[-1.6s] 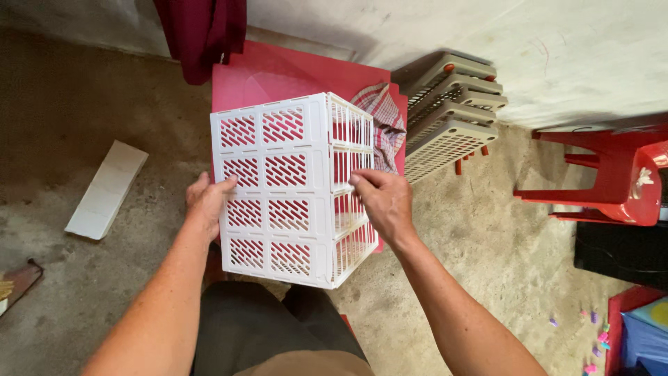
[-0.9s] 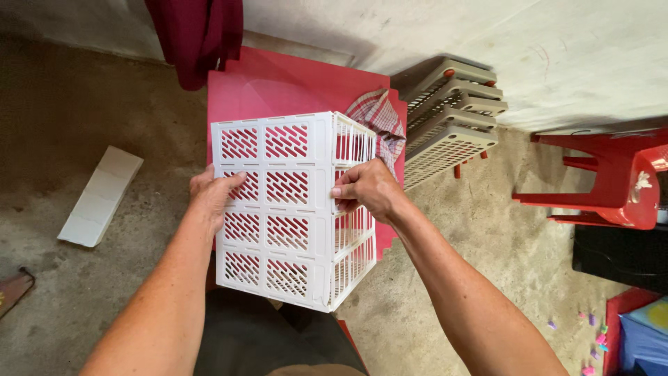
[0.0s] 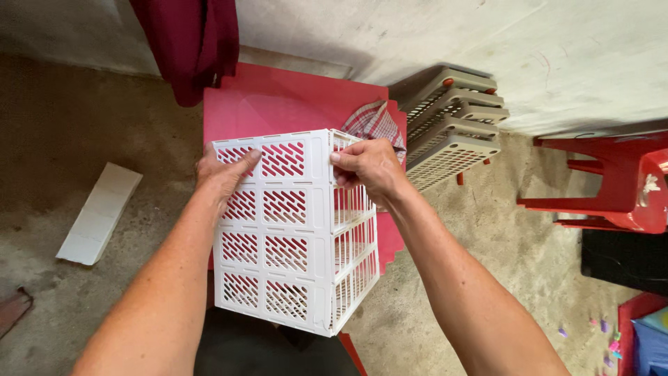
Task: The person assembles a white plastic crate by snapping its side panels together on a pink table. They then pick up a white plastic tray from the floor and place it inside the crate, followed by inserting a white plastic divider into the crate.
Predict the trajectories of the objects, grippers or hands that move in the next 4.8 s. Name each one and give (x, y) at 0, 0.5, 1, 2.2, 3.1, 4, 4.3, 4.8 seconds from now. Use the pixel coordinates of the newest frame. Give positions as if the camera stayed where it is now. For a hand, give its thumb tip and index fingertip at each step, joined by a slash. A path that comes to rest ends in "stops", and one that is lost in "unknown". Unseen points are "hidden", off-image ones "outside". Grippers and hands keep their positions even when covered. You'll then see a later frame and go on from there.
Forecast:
white slotted plastic crate with dividers: (297, 228) (297, 228) (292, 219) (290, 208) stops
left hand: (261, 153)/(222, 139) (249, 164)/(228, 146) (239, 250)/(233, 240) (259, 279)/(220, 252) (326, 296)/(281, 250) (324, 298)/(278, 249) (324, 303)/(279, 252) (323, 308)/(279, 254)
right hand: (331, 156)/(331, 163) (330, 152)/(329, 160) (339, 260)/(337, 253) (331, 293)/(324, 290) (335, 283)/(329, 282) (335, 282)/(329, 279) (336, 285)/(329, 281) (334, 288)/(326, 285)

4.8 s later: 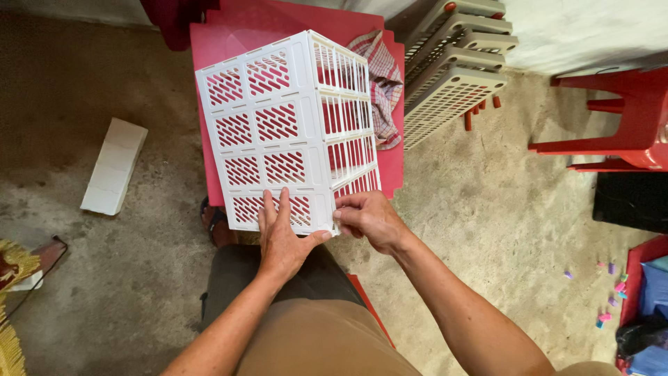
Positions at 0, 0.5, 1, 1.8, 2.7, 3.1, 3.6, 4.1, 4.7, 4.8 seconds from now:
white slotted plastic crate with dividers: (291, 137) (289, 134) (288, 134) (289, 119) (286, 121) (287, 120) (288, 119) (290, 110) (303, 110) (304, 109)
left hand: (329, 236)/(283, 187) (329, 235)/(282, 187) (328, 234)/(281, 186) (318, 220)/(281, 174) (319, 229)/(297, 189) (315, 223)/(290, 188) (289, 201)/(259, 177) (220, 185)/(191, 186) (211, 175)/(229, 151) (231, 178)/(249, 149)
right hand: (338, 215)/(330, 213) (333, 214)/(333, 216) (333, 213)/(335, 215) (321, 199)/(324, 198) (328, 201)/(320, 196) (339, 206)/(332, 194) (322, 188)/(322, 171) (338, 162)/(341, 142) (404, 88)/(397, 77) (418, 88)/(409, 80)

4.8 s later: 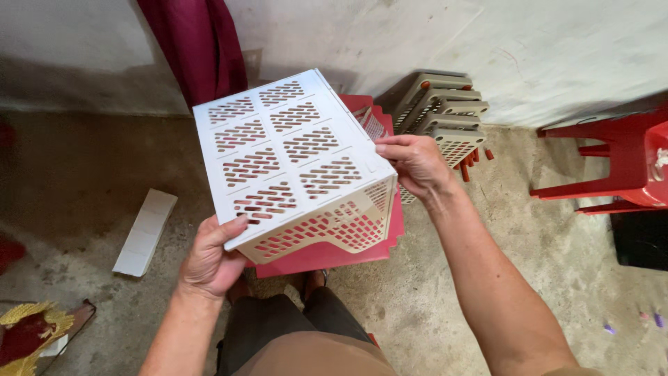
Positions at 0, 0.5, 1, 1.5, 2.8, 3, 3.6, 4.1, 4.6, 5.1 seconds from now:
white slotted plastic crate with dividers: (295, 169) (369, 164) (446, 170) (546, 158) (313, 194) (309, 182) (311, 172) (301, 174) (297, 168) (294, 167)
left hand: (243, 220)/(256, 200) (314, 214)/(323, 195) (327, 241)/(333, 225) (352, 245)/(357, 244) (253, 188)/(253, 198) (253, 192)/(252, 192) (256, 208)/(237, 190) (206, 183)/(207, 180) (209, 177)/(216, 170) (211, 176)/(215, 167)
right hand: (379, 148)/(374, 143) (409, 169)/(418, 150) (415, 176)/(414, 169) (336, 222)/(356, 181) (341, 170)/(347, 184) (336, 153)/(339, 162) (360, 198)/(370, 188) (364, 171)/(360, 181) (365, 169)/(362, 178) (368, 169)/(366, 178)

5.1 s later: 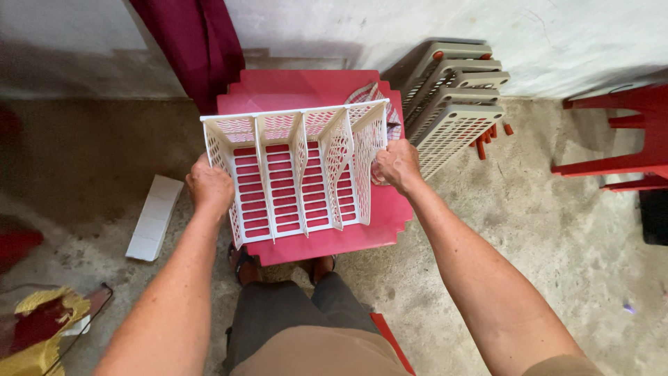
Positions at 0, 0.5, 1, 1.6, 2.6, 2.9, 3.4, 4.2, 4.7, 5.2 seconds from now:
white slotted plastic crate with dividers: (299, 170) (279, 180) (260, 217) (290, 196) (340, 267) stops
long white plastic compartment tray: (155, 217) (155, 217) (155, 217) (155, 217) (155, 217) (155, 217) (155, 217) (155, 217) (222, 158) (263, 304)
left hand: (215, 167)/(218, 157) (227, 176)/(226, 163) (263, 221)/(251, 200) (272, 237)/(258, 219) (220, 269)/(208, 246) (219, 276)/(203, 247) (224, 269)/(198, 240) (198, 249)/(156, 209) (206, 232)/(158, 187) (244, 326)/(278, 318)
right hand: (382, 152)/(381, 162) (386, 153)/(381, 161) (338, 216)/(343, 199) (313, 234)/(316, 220) (245, 274)/(255, 253) (245, 276)/(258, 254) (233, 271)/(257, 247) (291, 325)/(302, 305) (314, 368)/(326, 349) (316, 356)/(328, 328)

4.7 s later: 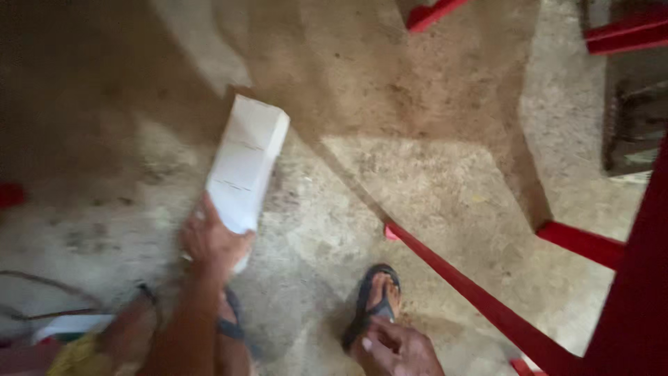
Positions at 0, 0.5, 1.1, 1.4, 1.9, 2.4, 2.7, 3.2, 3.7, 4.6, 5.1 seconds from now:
long white plastic compartment tray: (243, 175) (320, 304) (368, 287) (378, 269) (431, 256) (433, 246) (427, 268) (400, 257) (387, 251) (379, 239) (375, 239)
left hand: (247, 239)/(198, 202) (299, 318)/(328, 307) (311, 312)/(342, 315) (322, 294)/(338, 294) (398, 272)/(380, 239) (390, 268)/(360, 231) (357, 282)/(343, 269) (314, 291)/(316, 269) (308, 278)/(312, 258) (309, 270)/(287, 261) (308, 268)/(289, 261)
right hand: (369, 353)/(376, 336) (368, 341)/(373, 315) (386, 258)/(374, 253) (403, 234)/(394, 228) (406, 221)/(399, 220) (414, 247)/(404, 238) (379, 274)/(374, 269) (453, 222)/(455, 215) (431, 209)/(419, 218) (426, 200)/(405, 209) (425, 199)/(403, 210)

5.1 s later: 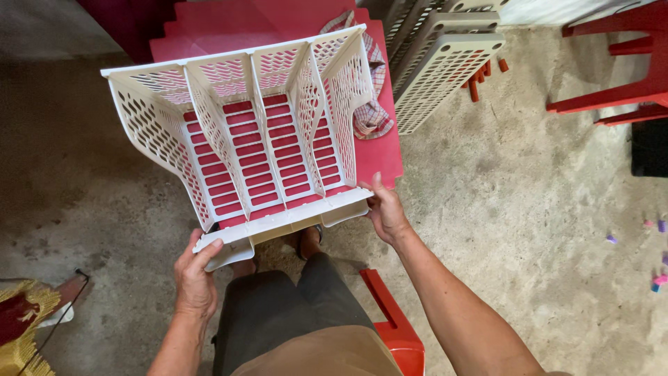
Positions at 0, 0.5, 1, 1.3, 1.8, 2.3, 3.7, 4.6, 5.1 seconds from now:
white slotted plastic crate with dividers: (250, 125) (250, 125) (250, 125) (250, 125) (250, 125) (259, 118) (261, 105) (261, 105) (251, 111)
long white plastic compartment tray: (286, 225) (287, 226) (288, 228) (287, 227) (289, 229) (294, 264) (294, 243) (410, 201) (392, 163)
left hand: (217, 243)/(204, 229) (220, 244)/(211, 229) (222, 247)/(210, 234) (221, 248)/(210, 234) (222, 252)/(212, 234) (229, 281)/(221, 259) (243, 244)/(237, 224) (287, 211)/(268, 199) (249, 206)/(232, 198)
right hand: (380, 173)/(356, 182) (380, 176)/(355, 185) (377, 185)/(357, 191) (376, 185)/(357, 190) (373, 188)/(358, 189) (362, 184)/(366, 184) (341, 247)/(339, 228) (416, 202)/(414, 215) (396, 157)/(397, 168)

